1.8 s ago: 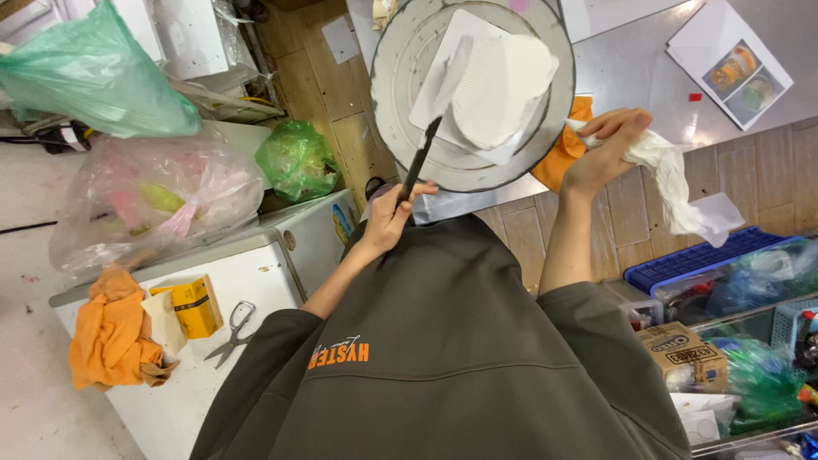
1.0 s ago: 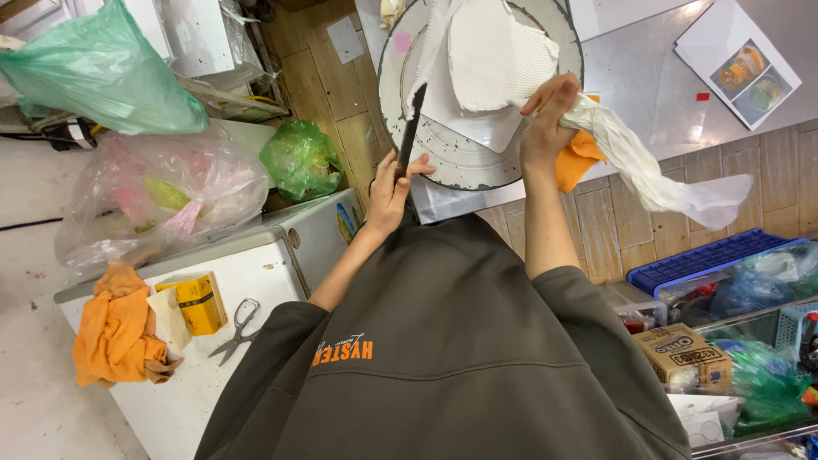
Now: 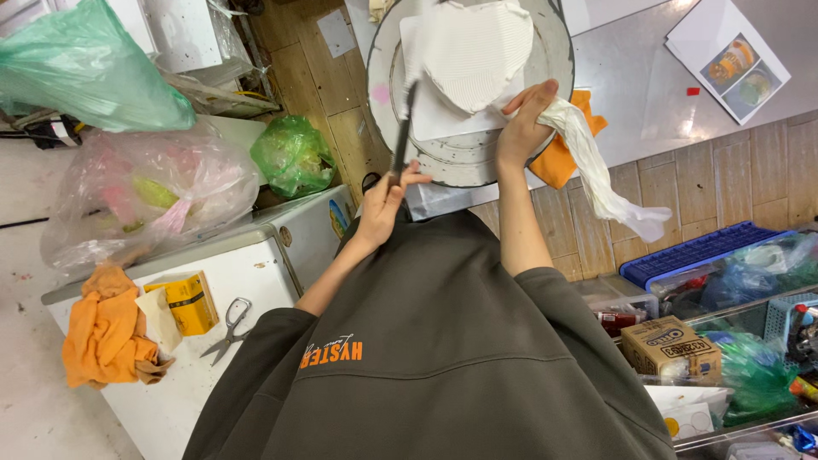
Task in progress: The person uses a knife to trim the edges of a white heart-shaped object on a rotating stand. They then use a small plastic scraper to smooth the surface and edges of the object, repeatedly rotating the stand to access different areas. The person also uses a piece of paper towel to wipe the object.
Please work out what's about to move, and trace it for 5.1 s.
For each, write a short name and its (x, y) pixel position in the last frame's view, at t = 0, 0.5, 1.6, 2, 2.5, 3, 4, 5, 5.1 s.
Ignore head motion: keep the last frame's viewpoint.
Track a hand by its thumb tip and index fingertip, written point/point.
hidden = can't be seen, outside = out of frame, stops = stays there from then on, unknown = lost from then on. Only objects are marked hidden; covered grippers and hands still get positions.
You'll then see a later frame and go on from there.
round grey cake turntable: (470, 84) (477, 81) (475, 95) (474, 146) (474, 146) (474, 146) (468, 121) (476, 126) (477, 117)
white heart-shaped cake on board: (474, 54) (463, 54) (462, 91) (461, 142) (461, 142) (461, 142) (473, 103) (494, 132) (496, 121)
long serrated knife: (412, 95) (337, 92) (349, 118) (318, 182) (294, 270) (324, 276) hidden hidden hidden
piping bag of white cream: (588, 160) (582, 161) (651, 125) (644, 189) stops
metal icing spatula with wooden handle: hidden hidden hidden hidden hidden hidden (554, 157) (474, 110) (468, 106)
left hand: (398, 186)/(419, 182) (369, 173)/(375, 173) (383, 196)/(393, 197) (358, 249)/(370, 244) (324, 335)/(340, 321) (344, 346)/(358, 326) (432, 207)/(413, 176) (471, 228)/(422, 193) (469, 213)/(419, 178)
right hand: (553, 86)/(517, 115) (566, 117)/(537, 138) (614, 114)/(609, 136) (573, 370)/(567, 364) outside outside (609, 188)/(594, 160) unknown

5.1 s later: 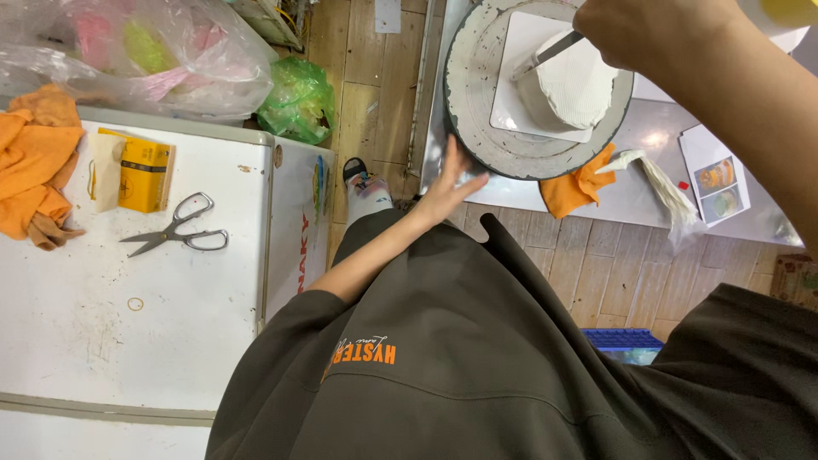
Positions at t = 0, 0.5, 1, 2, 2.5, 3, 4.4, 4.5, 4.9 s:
white heart-shaped cake on board: (569, 82) (571, 70) (553, 70) (526, 66) (529, 69) (526, 65) (538, 52) (540, 51) (558, 51)
metal icing spatula with wooden handle: (570, 40) (568, 40) (555, 90) (528, 94) (531, 83) (527, 92) (550, 77) (551, 79) (566, 107)
left hand: (484, 177)/(447, 131) (470, 157)/(452, 136) (443, 140)/(428, 117) (407, 96)/(416, 73) (429, 119)/(443, 105) (432, 117)/(447, 109) (432, 124)/(466, 122) stops
right hand: (628, 26)/(638, 35) (626, 45)/(630, 51) (620, 80)/(620, 87) (598, 87)/(599, 96) (601, 76)/(601, 82) (594, 81)/(597, 89) (618, 70)/(614, 75) (623, 73)/(621, 78) (634, 89)/(629, 92)

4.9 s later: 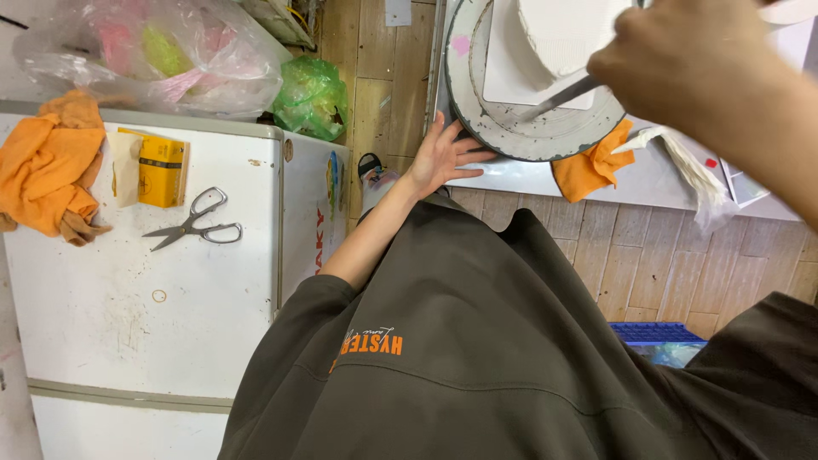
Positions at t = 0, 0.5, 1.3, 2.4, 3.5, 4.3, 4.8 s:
round grey cake turntable: (542, 69) (551, 69) (554, 49) stops
white heart-shaped cake on board: (569, 31) (589, 33) (585, 15) (578, 20) (585, 31) (583, 52) (572, 55)
metal icing spatula with wooden handle: (578, 89) (697, 76) (642, 113) (639, 72) (605, 82) (638, 83) (628, 84)
left hand: (437, 113)/(474, 114) (418, 103)/(446, 98) (431, 124)/(445, 115) (438, 134)/(463, 136) (394, 106)/(417, 91) (407, 108)/(431, 102) (401, 108)/(428, 96)
right hand: (651, 67)/(645, 70) (711, 120)/(725, 68) (622, 163)/(642, 131) (631, 133)/(646, 99) (620, 141)/(624, 110) (647, 139)/(653, 108) (642, 133)/(644, 103)

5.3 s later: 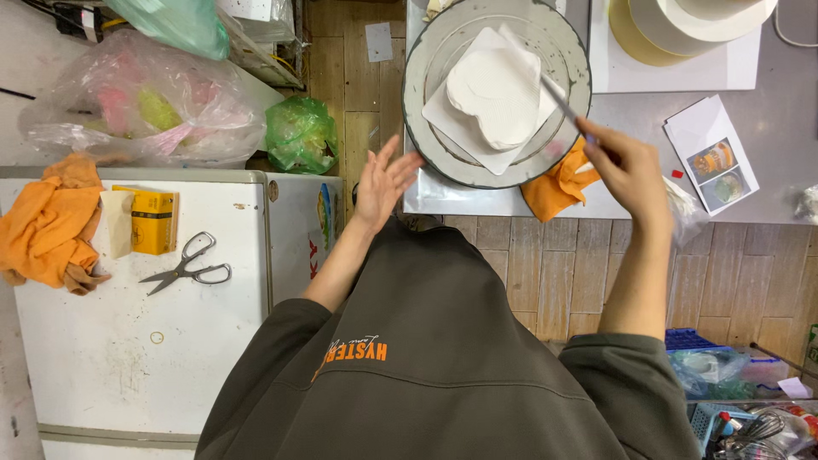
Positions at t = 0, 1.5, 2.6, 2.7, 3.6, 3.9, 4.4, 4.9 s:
white heart-shaped cake on board: (495, 93) (501, 66) (512, 74) (482, 83) stops
metal icing spatula with wooden handle: (562, 105) (533, 122) (459, 144) (427, 161) (258, 263) (236, 283) (221, 310) (298, 293)
beige paper towel: (116, 222) (116, 222) (116, 222) (116, 222) outside outside (136, 310) (39, 267)
left hand: (369, 154)/(397, 138) (354, 143)/(383, 124) (398, 179)/(421, 165) (406, 197)/(426, 177) (63, 285)/(21, 291) outside (184, 290)/(188, 277) (106, 249)/(71, 237)
right hand: (584, 149)/(580, 122) (572, 151)/(561, 127) (485, 211)/(481, 178) (456, 218)/(449, 184) (272, 308)/(272, 313) (250, 334)/(251, 335) (226, 327)/(235, 325) (325, 319)/(332, 312)

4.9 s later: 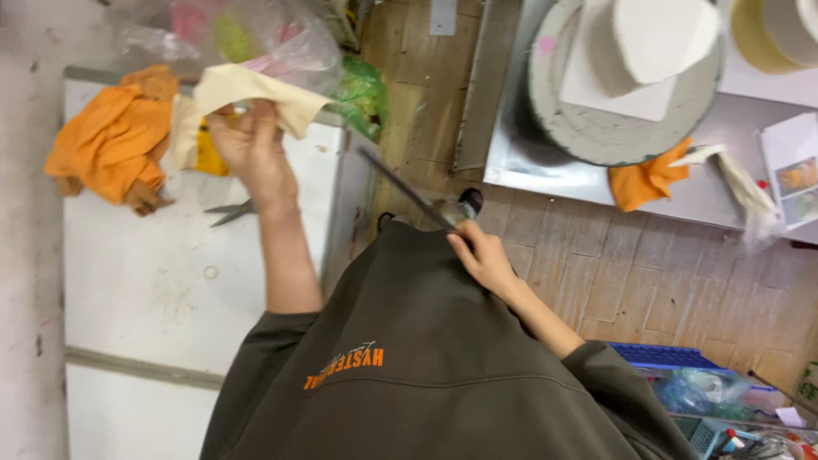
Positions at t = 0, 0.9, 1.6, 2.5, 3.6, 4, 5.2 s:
metal icing spatula with wooden handle: (424, 207) (690, 160) (742, 14) hidden hidden hidden hidden
beige paper towel: (253, 95) (800, 174) hidden outside stops
clear plastic scraper with red mark: (759, 185) (759, 185) (759, 185) (759, 185) outside (695, 74) (733, 71)
left hand: (285, 107)/(248, 89) (624, 211)/(648, 200) (597, 195)/(603, 178) (604, 179)/(614, 164) (571, 150)/(569, 146) (566, 145)/(562, 145) (553, 92)/(530, 88)
right hand: (450, 237)/(455, 232) (647, 213)/(673, 208) (728, 39)/(744, 36) (690, 103)/(695, 100) (815, 139)/outside (673, 89)/(678, 84) (711, 83)/(729, 84)

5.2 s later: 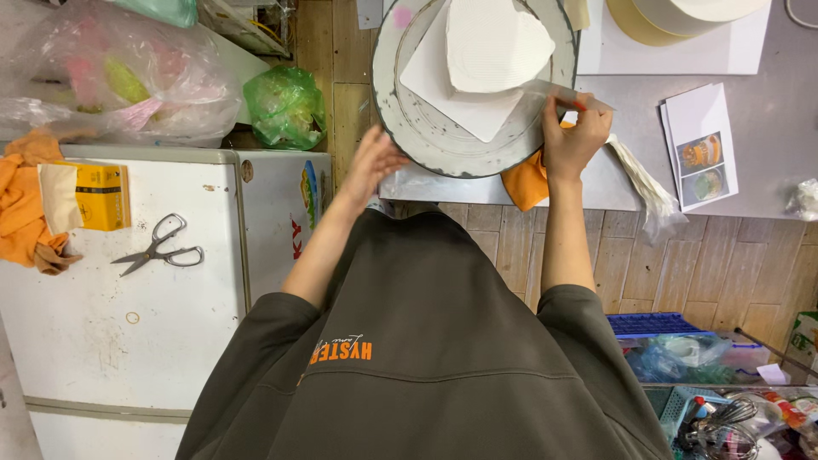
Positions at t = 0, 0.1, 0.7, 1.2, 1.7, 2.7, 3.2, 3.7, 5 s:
white heart-shaped cake on board: (495, 46) (496, 47) (495, 58) (499, 71) (496, 71) (471, 63) (472, 63) (473, 66) (501, 69)
clear plastic scraper with red mark: (552, 95) (555, 99) (566, 112) (563, 104) (582, 120) (550, 93) (541, 94) (520, 131) (537, 115)
left hand: (388, 136)/(385, 123) (370, 123)/(369, 110) (369, 128)/(387, 119) (349, 126)/(373, 109) (344, 122)/(365, 107) (371, 121)/(379, 111) (371, 123)/(379, 113) (412, 159)/(428, 159) (383, 137)/(394, 133)
right hand: (550, 99)/(564, 100) (555, 101)/(565, 105) (552, 111)/(558, 107) (540, 111)/(549, 113) (564, 131)/(572, 133) (540, 118)/(542, 105) (520, 120)/(520, 107) (506, 154)/(507, 141) (514, 143)/(515, 128)

